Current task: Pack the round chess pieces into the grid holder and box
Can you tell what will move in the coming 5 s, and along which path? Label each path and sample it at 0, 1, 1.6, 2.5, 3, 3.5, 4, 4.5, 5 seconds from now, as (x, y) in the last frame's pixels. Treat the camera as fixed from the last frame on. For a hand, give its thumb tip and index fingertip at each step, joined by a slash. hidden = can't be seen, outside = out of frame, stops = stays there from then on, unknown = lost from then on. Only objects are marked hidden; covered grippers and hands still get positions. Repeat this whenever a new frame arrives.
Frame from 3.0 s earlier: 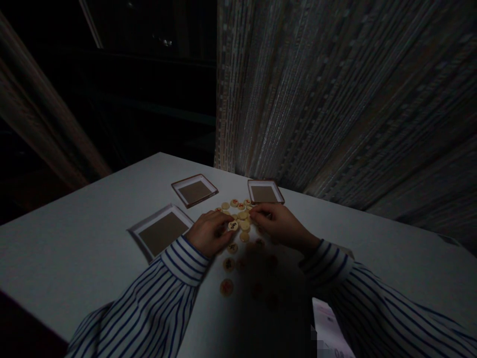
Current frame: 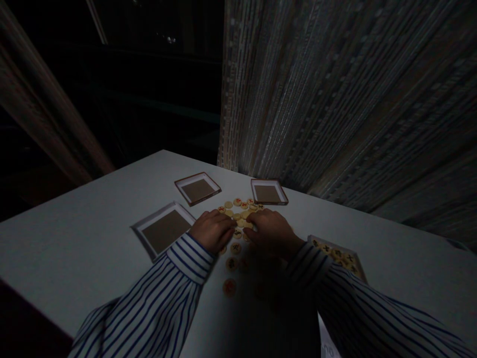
round wooden chess piece, black character: (247, 225) (247, 221) (247, 224) (247, 230) (260, 243) (264, 245) stops
left hand: (232, 229)/(236, 225) (234, 230)/(238, 219) (241, 233)/(242, 220) (245, 237)/(245, 226) (242, 233)/(243, 220) (241, 235)/(242, 223) (242, 236)/(242, 225) (244, 238)/(245, 228) (245, 241)/(247, 230)
right hand: (246, 230)/(249, 224) (248, 221)/(247, 225) (248, 220)/(247, 225) (249, 229)/(248, 228) (265, 251)/(260, 253) (265, 266)/(262, 272) (266, 267)/(261, 269) (282, 247)/(275, 245) (281, 241)/(283, 236)

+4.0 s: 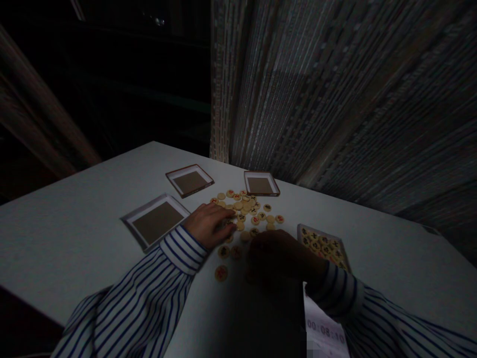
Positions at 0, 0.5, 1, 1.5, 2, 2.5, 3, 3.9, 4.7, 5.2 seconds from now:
round wooden chess piece, red character: (271, 227) (271, 227) (271, 227) (270, 225) (266, 220) (259, 223) (250, 230) (252, 233) (266, 249) (266, 249)
left hand: (233, 225)/(234, 215) (235, 227)/(237, 218) (236, 229)/(239, 219) (237, 229)/(240, 220) (237, 230)/(240, 220) (242, 233)/(246, 221) (248, 233)/(247, 224) (248, 237)/(252, 231) (246, 240)/(245, 231) (247, 242)/(247, 232)
right hand: (256, 253)/(251, 256) (272, 234)/(265, 233) (271, 230)/(273, 225) (272, 227)/(272, 226) (264, 224)/(266, 224) (261, 223)/(258, 226) (251, 227)/(251, 232) (254, 237)/(248, 237) (269, 232)/(269, 234) (270, 233)/(268, 232)

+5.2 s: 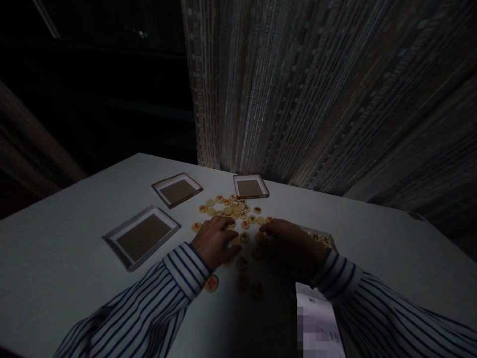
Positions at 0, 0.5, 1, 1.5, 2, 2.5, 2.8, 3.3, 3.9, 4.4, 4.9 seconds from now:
round wooden chess piece, red character: (236, 242) (236, 240) (234, 232) (232, 218) (230, 218) (231, 225) (232, 227) (236, 231) (236, 241) hidden hidden
left hand: (238, 248)/(238, 237) (238, 246)/(239, 238) (238, 236)/(240, 227) (234, 220)/(235, 214) (234, 221)/(231, 215) (236, 225)/(230, 219) (236, 227)/(229, 222) (226, 216)/(223, 216) (216, 215)/(217, 212) (211, 212)/(212, 209) (210, 211)/(211, 209)
right hand: (260, 236)/(259, 235) (261, 236)/(259, 230) (261, 237)/(259, 230) (258, 238)/(255, 231) (256, 236)/(252, 230) (241, 235)/(237, 226) (234, 235)/(232, 225) (239, 236)/(235, 230) (238, 242)/(238, 241) (237, 247)/(244, 251) (230, 235)/(233, 228)

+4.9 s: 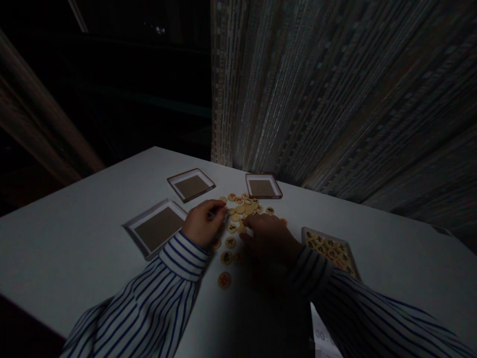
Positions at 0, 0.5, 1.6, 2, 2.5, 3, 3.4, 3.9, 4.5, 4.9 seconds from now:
round wooden chess piece, black character: (242, 230) (242, 230) (242, 219) (241, 223) (240, 221) (240, 222) (241, 222) (244, 225) (242, 234) (242, 235)
left hand: (225, 209)/(225, 206) (224, 210)/(224, 207) (239, 226)/(241, 215) (239, 226)/(242, 218) (241, 225)/(239, 221) (241, 223)/(236, 220) (241, 220)/(237, 222) (229, 210)/(228, 211) (222, 207)/(222, 207) (222, 207)/(222, 207)
right hand: (243, 234)/(246, 227) (243, 233)/(243, 226) (244, 218)/(242, 225) (243, 220)/(242, 227) (242, 221)/(239, 225) (245, 222)/(243, 221) (243, 231)/(237, 220) (247, 231)/(242, 220) (244, 236)/(246, 232) (242, 236)/(245, 231)

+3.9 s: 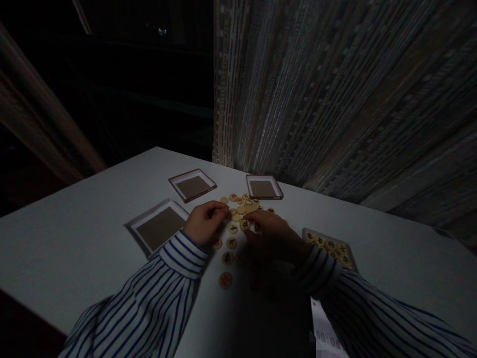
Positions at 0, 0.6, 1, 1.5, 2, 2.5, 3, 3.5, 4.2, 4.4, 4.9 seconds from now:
round wooden chess piece, black character: (245, 226) (243, 234) stops
left hand: (231, 210)/(229, 211) (223, 207)/(223, 207) (223, 207)/(223, 207) (231, 213)/(231, 210) (242, 203)/(242, 200) (236, 207)/(236, 201) stops
right hand: (248, 231)/(243, 221) (244, 236)/(247, 232) (243, 237)/(246, 232) (276, 216)/(270, 214) (281, 226)/(275, 219) (276, 226)/(274, 221) (276, 219)/(268, 215) (276, 217)/(272, 214) (279, 222)/(276, 212) (280, 222)/(277, 212) (277, 223)/(276, 217)

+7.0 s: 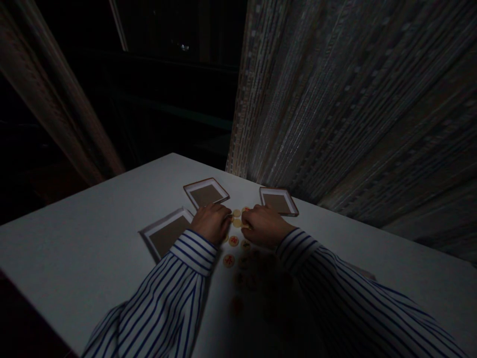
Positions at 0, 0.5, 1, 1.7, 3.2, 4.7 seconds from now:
round wooden chess piece, red character: (244, 222) (244, 213) (242, 215) (239, 217) (222, 225) hidden
left hand: (230, 218)/(231, 215) (231, 219)/(234, 213) (240, 222)/(240, 214) (240, 222)/(240, 215) (218, 228)/(223, 226) (236, 221)/(235, 212)
right hand: (244, 229)/(245, 225) (245, 220)/(244, 219) (244, 215)/(243, 216) (242, 213)/(241, 216) (237, 227)/(237, 222) (240, 214)/(236, 217)

